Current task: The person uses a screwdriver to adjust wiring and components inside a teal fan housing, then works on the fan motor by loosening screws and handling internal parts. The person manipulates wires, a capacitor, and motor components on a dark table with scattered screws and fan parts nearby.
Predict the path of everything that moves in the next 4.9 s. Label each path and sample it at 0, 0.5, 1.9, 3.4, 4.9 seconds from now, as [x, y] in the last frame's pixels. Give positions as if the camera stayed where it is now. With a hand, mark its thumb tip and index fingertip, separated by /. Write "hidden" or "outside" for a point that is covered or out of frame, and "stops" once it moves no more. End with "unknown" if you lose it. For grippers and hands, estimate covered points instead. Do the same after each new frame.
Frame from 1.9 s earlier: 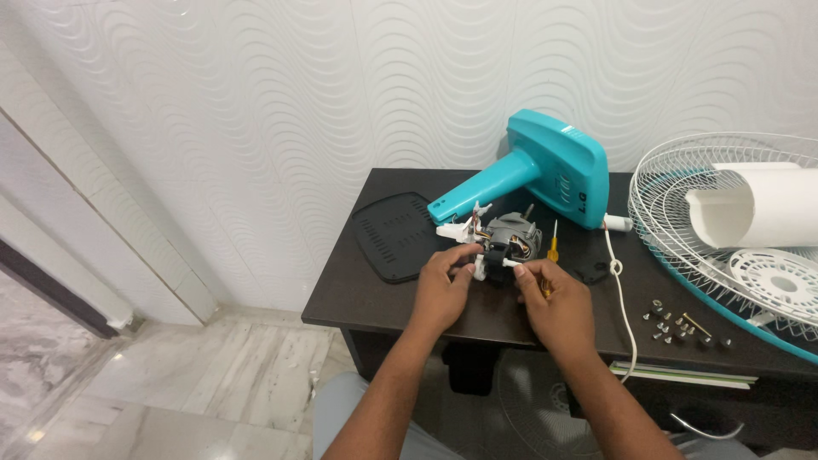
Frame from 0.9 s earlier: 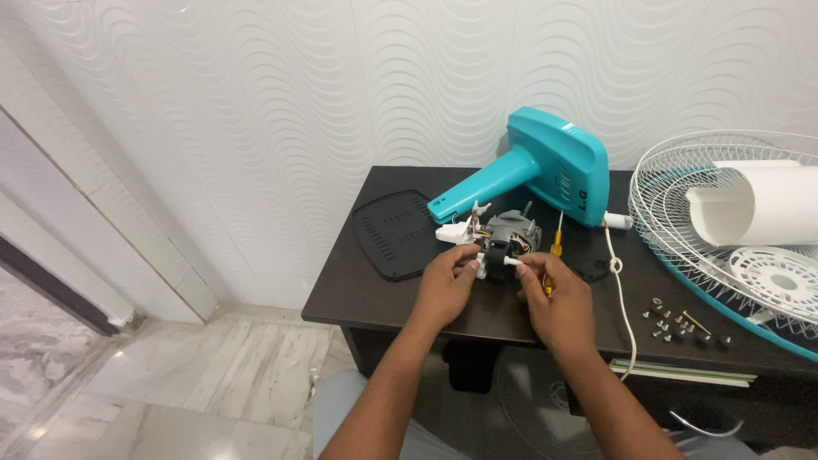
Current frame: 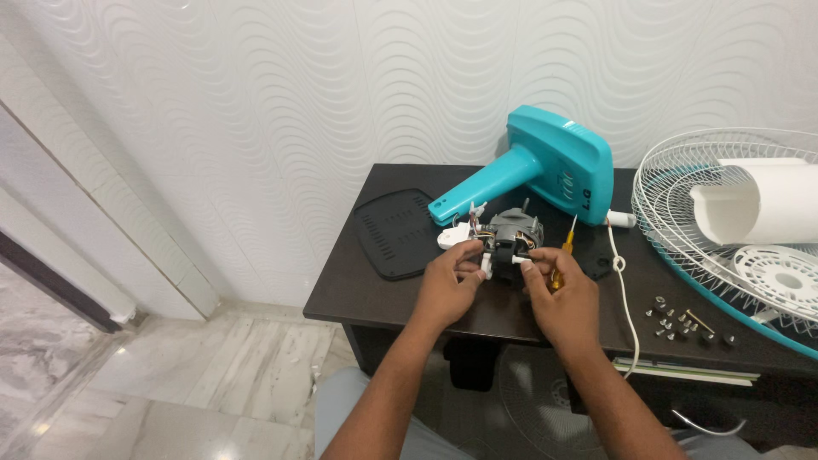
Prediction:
yellow-handled screwdriver: [566, 248] [563, 248] [570, 248] [588, 255] [588, 259]
white plastic gear shaft: [518, 259] [518, 261] [523, 262] [531, 261] [535, 260]
right hand: [527, 264]/[532, 258] [528, 262]/[528, 266] [531, 267]/[533, 258] [554, 264]/[552, 259] [568, 259]/[563, 254]

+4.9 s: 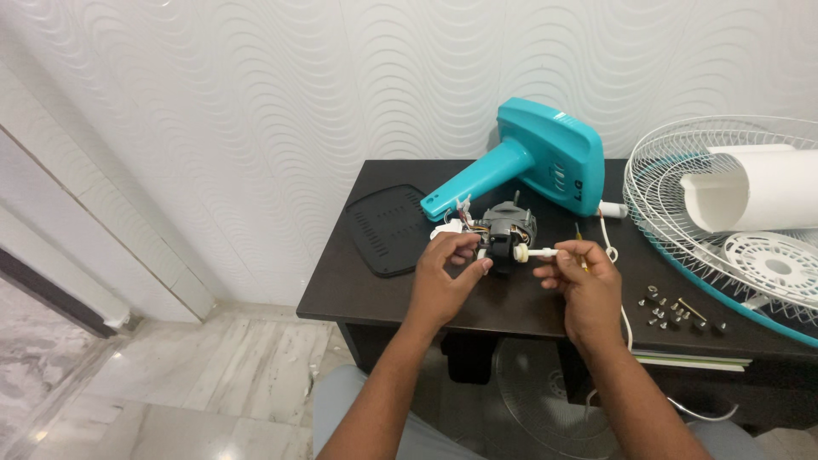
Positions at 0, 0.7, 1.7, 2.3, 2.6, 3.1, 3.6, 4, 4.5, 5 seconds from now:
yellow-handled screwdriver: [582, 250] [566, 249] [551, 252] [553, 250] [558, 249] [580, 250] [698, 267] [658, 275] [634, 285] [626, 282]
white plastic gear shaft: [529, 253] [519, 264] [511, 271] [510, 269] [515, 266] [516, 266] [588, 285] [594, 289] [597, 295] [599, 299]
left hand: [489, 263]/[480, 237] [513, 286]/[506, 253] [512, 287]/[505, 261] [511, 285]/[506, 256] [506, 284]/[501, 251] [499, 275]/[497, 265] [572, 294]/[568, 287] [581, 296]/[576, 289] [582, 309]/[573, 290] [585, 311]/[575, 290]
right hand: [562, 251]/[556, 247] [549, 256]/[542, 254] [532, 261]/[527, 264] [529, 264]/[525, 263] [538, 261]/[533, 261] [555, 259]/[545, 259] [676, 273]/[717, 267] [653, 283]/[671, 270] [627, 290]/[646, 292] [621, 290]/[638, 286]

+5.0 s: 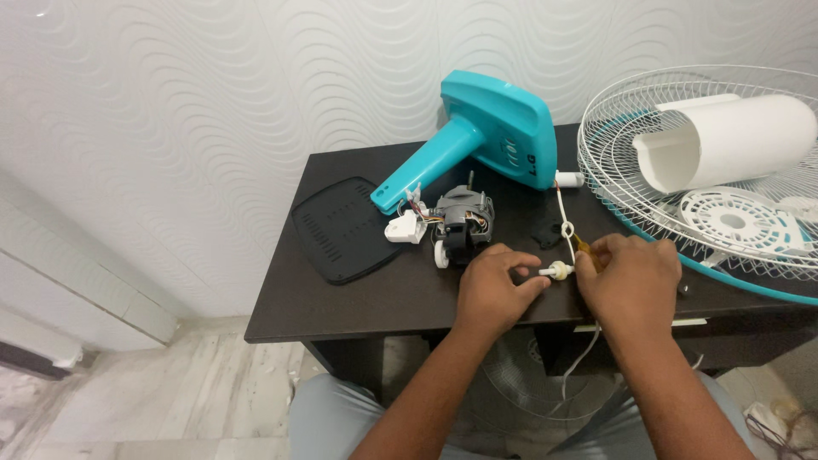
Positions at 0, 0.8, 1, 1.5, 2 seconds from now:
left hand: [546, 286]/[534, 265] [544, 283]/[528, 265] [535, 269]/[524, 259] [384, 234]/[389, 217] [428, 259]/[402, 213]
right hand: [580, 259]/[595, 252] [598, 242]/[602, 241] [590, 241]/[591, 233] [454, 266]/[484, 208] [433, 269]/[495, 194]

